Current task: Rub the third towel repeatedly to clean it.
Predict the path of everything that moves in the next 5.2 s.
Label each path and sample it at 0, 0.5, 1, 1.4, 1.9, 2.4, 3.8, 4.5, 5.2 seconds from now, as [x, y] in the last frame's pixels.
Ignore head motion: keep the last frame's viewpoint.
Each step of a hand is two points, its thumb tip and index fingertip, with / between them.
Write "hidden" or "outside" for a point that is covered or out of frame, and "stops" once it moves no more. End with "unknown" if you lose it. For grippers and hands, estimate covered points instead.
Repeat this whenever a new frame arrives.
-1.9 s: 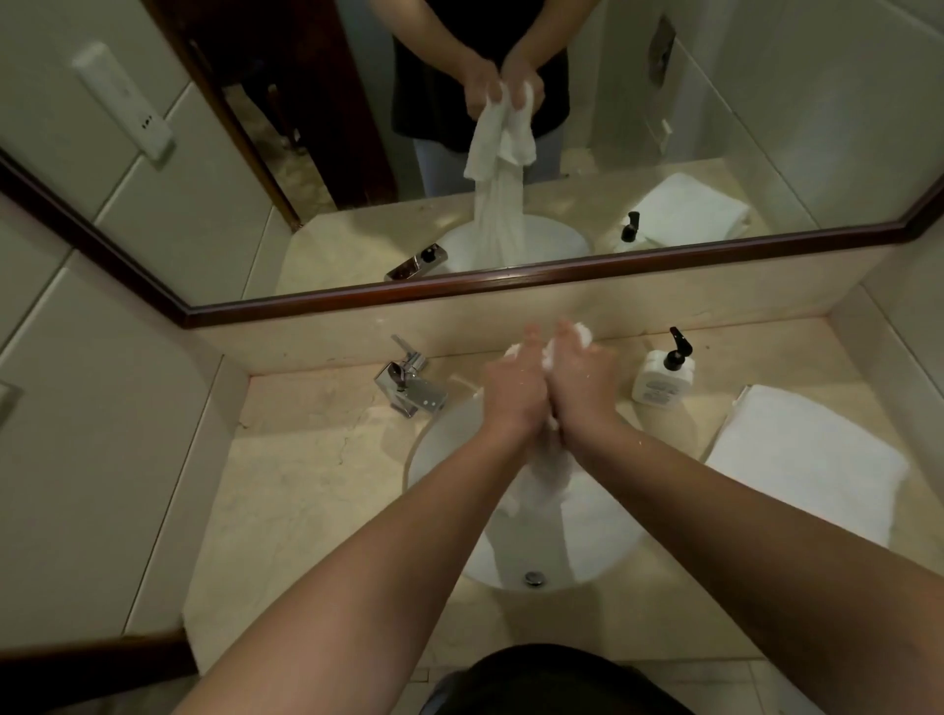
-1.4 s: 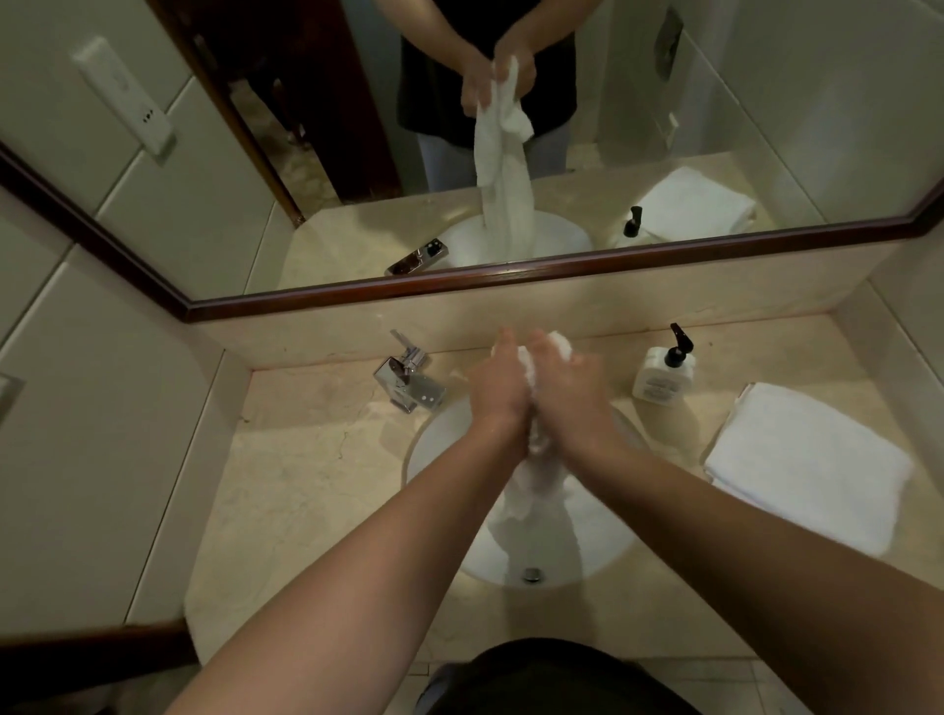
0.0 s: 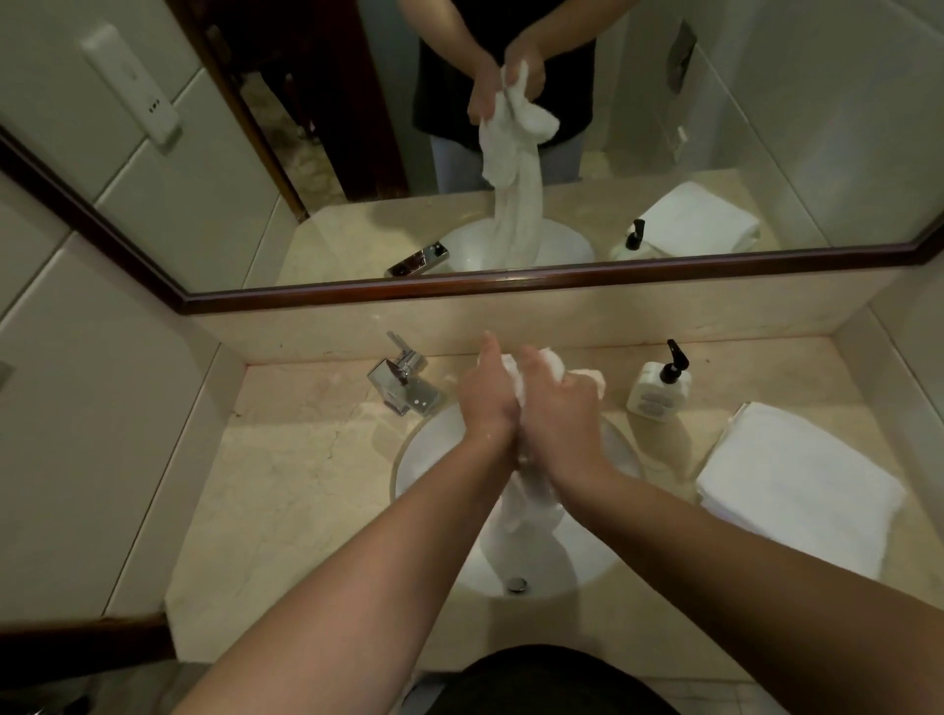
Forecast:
wet white towel: [527, 475] [546, 471] [521, 475] [463, 414] [438, 482] [396, 505] [506, 486] [507, 483] [488, 491]
left hand: [502, 334]/[538, 368] [501, 328]/[537, 365] [478, 346]/[515, 377] [442, 351]/[476, 402] [424, 366]/[443, 409] [401, 375]/[419, 420] [493, 477]/[476, 471] [486, 459]/[488, 470] [437, 421]/[437, 440]
right hand: [539, 339]/[525, 370] [540, 328]/[526, 368] [506, 338]/[493, 382] [475, 370]/[452, 403] [447, 351]/[428, 404] [412, 390]/[400, 442] [522, 474]/[544, 478] [543, 475]/[540, 485] [541, 447]/[547, 471]

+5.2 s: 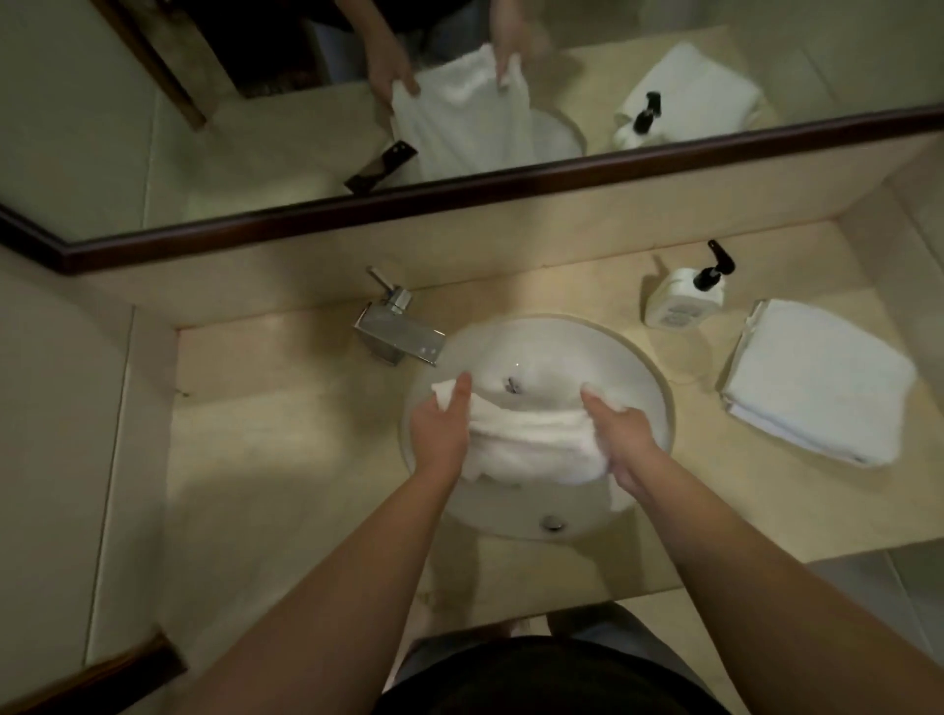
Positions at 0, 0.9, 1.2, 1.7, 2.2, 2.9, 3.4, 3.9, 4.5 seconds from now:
wet white towel: [533, 442] [521, 416] [517, 388] [573, 436] [573, 432] [619, 437] [635, 463] [605, 475] [601, 469]
left hand: [463, 372]/[466, 395] [475, 298]/[507, 324] [509, 315]/[527, 348] [560, 276]/[581, 325] [512, 269]/[566, 316] [611, 300]/[617, 337] [575, 297]/[624, 353] [536, 294]/[590, 340] [537, 282]/[570, 320]
right hand: [584, 384]/[586, 406] [567, 286]/[548, 292] [551, 304]/[527, 342] [578, 245]/[549, 291] [551, 292]/[539, 328] [600, 314]/[590, 359] [639, 275]/[608, 346] [605, 297]/[575, 353] [601, 289]/[573, 346]

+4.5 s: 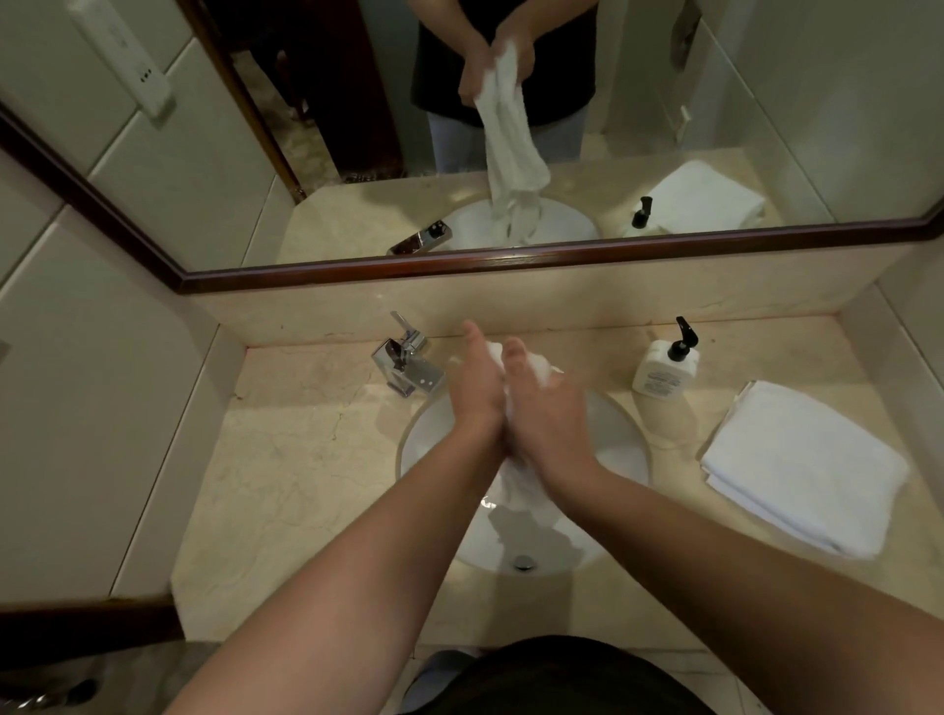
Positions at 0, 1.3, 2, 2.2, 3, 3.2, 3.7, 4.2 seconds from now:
wet white towel: [518, 475] [554, 461] [556, 452] [566, 433] [548, 462] [551, 441] [566, 434] [549, 460]
left hand: [484, 321]/[518, 358] [516, 322]/[559, 378] [524, 302]/[560, 365] [525, 306]/[561, 373] [514, 312]/[552, 363] [512, 301]/[555, 353] [519, 294]/[562, 350] [506, 305]/[553, 354]
right hand: [521, 328]/[503, 371] [550, 303]/[539, 356] [585, 289]/[563, 358] [583, 281]/[566, 355] [572, 312]/[543, 375] [579, 296]/[546, 353] [591, 282]/[561, 343] [568, 301]/[538, 359]

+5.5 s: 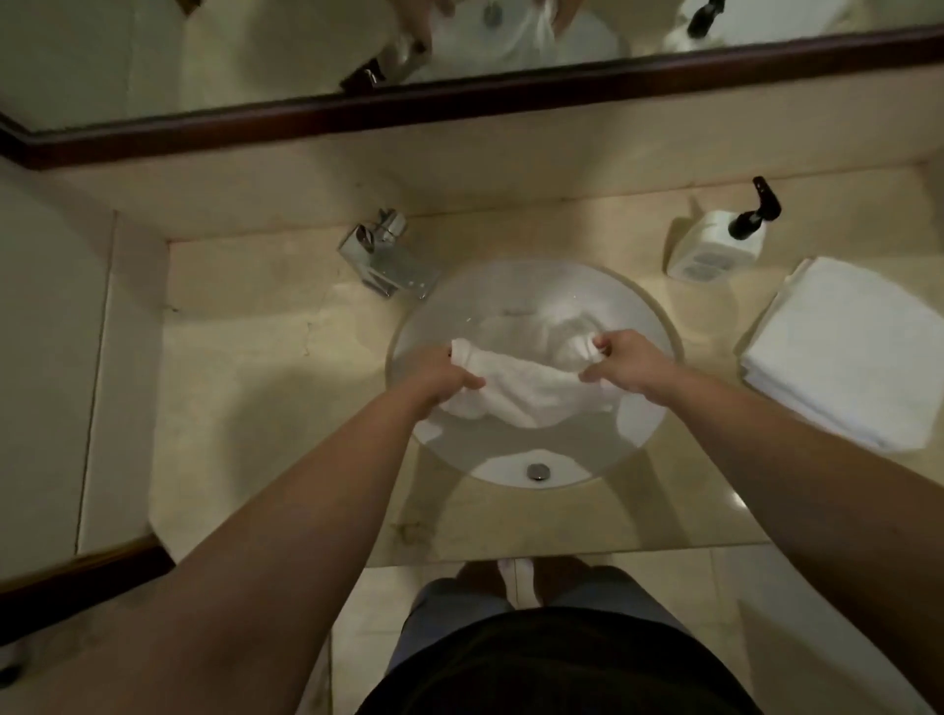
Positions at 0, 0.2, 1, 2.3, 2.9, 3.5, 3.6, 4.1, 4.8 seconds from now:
wet white towel: [525, 383] [522, 374] [524, 363] [563, 354] [573, 362] [565, 350] [590, 319] [565, 336] [586, 323]
left hand: [484, 380]/[463, 360] [469, 364]/[462, 358] [501, 349]/[495, 367] [474, 162]/[515, 207] [520, 176]/[568, 239] [530, 153]/[575, 219] [542, 165]/[598, 221] [520, 145]/[589, 204] [532, 136]/[597, 210]
right hand: [578, 373]/[594, 342] [569, 350]/[578, 339] [565, 351]/[561, 361] [588, 180]/[564, 209] [595, 182]/[563, 245] [576, 180]/[547, 228] [613, 150]/[585, 208] [582, 157]/[550, 213] [617, 128]/[585, 193]

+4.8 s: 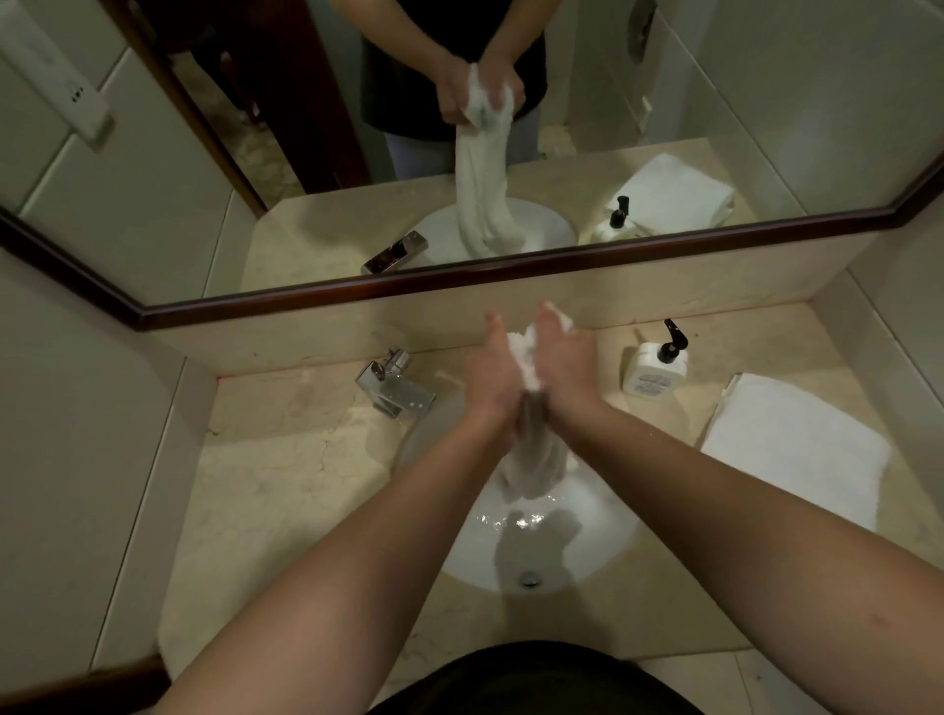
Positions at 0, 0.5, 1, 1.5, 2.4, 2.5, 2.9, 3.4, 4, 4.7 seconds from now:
wet white towel: [533, 427] [501, 454] [492, 460] [507, 449] [473, 482] [468, 479] [488, 487] [511, 477] [517, 471] [520, 467]
left hand: [486, 309]/[534, 351] [462, 315]/[503, 357] [452, 313]/[497, 361] [465, 326]/[514, 369] [444, 351]/[485, 400] [437, 352]/[487, 402] [432, 404]/[448, 449] [479, 485]/[460, 462] [487, 489]/[477, 491] [478, 451]/[470, 471]
right hand: [536, 304]/[519, 342] [506, 321]/[489, 364] [486, 314]/[478, 368] [514, 316]/[494, 363] [491, 340]/[475, 392] [483, 346]/[473, 397] [535, 416]/[538, 459] [555, 459]/[567, 456] [540, 474]/[563, 468] [550, 466]/[560, 476]

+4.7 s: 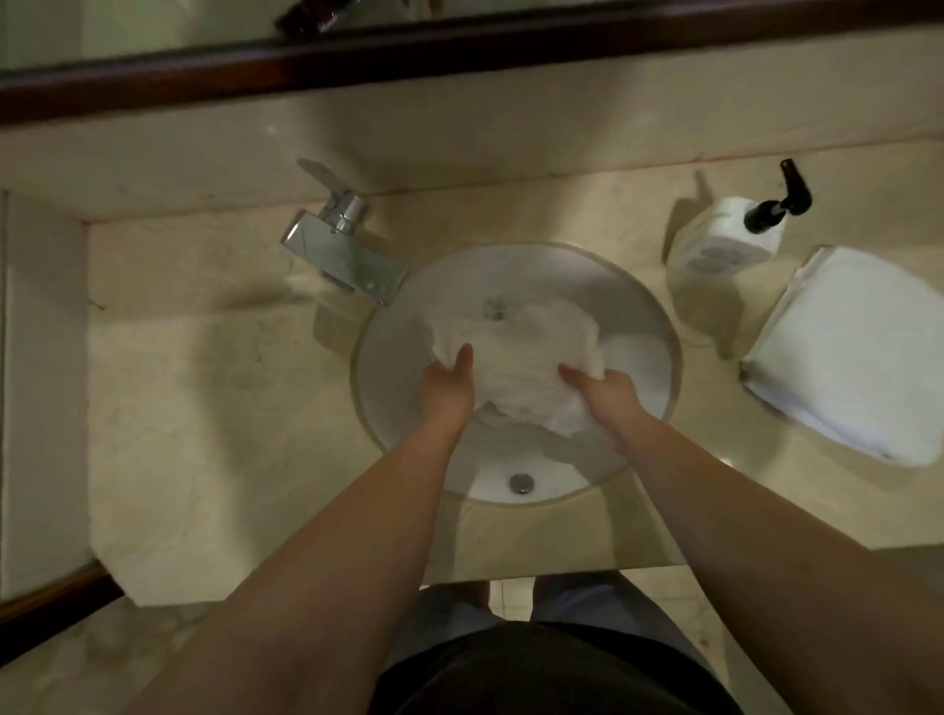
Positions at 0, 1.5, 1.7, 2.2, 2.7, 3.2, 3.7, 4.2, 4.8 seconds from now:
wet white towel: [519, 363] [548, 379] [561, 378] [598, 372] [567, 409] [601, 428] [544, 430] [594, 428] [597, 419]
left hand: [466, 343]/[454, 362] [531, 184]/[564, 252] [522, 164]/[555, 228] [568, 169]/[606, 245] [498, 189]/[560, 255] [553, 202]/[599, 269] [498, 198]/[523, 266] [534, 184]/[601, 276] [522, 170]/[590, 251]
right hand: [560, 366]/[568, 374] [621, 209]/[553, 248] [620, 177]/[550, 230] [661, 161]/[581, 239] [618, 206]/[555, 305] [645, 165]/[555, 262] [612, 221]/[524, 295] [675, 155]/[581, 261] [688, 138]/[593, 260]

